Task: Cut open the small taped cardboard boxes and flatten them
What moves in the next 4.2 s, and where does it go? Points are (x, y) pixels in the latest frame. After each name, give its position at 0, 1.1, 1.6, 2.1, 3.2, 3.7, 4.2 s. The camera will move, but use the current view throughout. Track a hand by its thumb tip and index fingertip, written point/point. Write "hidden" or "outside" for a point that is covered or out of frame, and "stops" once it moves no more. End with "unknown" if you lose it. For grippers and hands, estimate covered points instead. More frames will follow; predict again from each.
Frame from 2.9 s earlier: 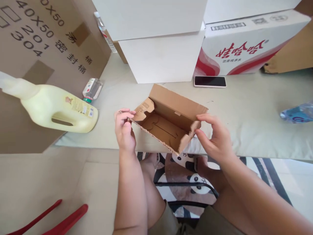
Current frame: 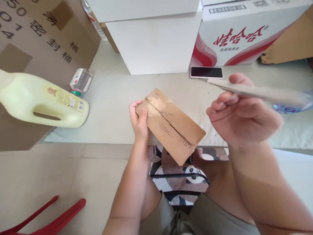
small brown cardboard box: (170, 125) (177, 127) (181, 127) (159, 115) (168, 98) (176, 102) (165, 109)
white utility knife: (254, 92) (190, 123) (226, 133) (209, 105) hidden hidden hidden
left hand: (145, 107)/(141, 104) (160, 108)/(155, 103) (156, 109)/(155, 101) (123, 101)/(131, 101) (139, 106)/(139, 100) (146, 113)/(144, 113) unknown
right hand: (234, 94)/(213, 83) (181, 121)/(172, 118) (206, 124)/(193, 124) (200, 109)/(204, 97) (181, 119)/(186, 105) (204, 102)/(202, 106) (213, 102)/(206, 105)

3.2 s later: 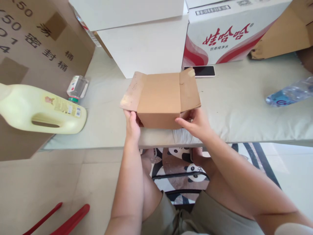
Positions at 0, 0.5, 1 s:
small brown cardboard box: (160, 99) (169, 102) (159, 110)
left hand: (132, 109)/(133, 103) (141, 115)/(139, 115) unknown
right hand: (175, 118)/(180, 105) (196, 101)/(194, 105) (203, 101)/(198, 104)

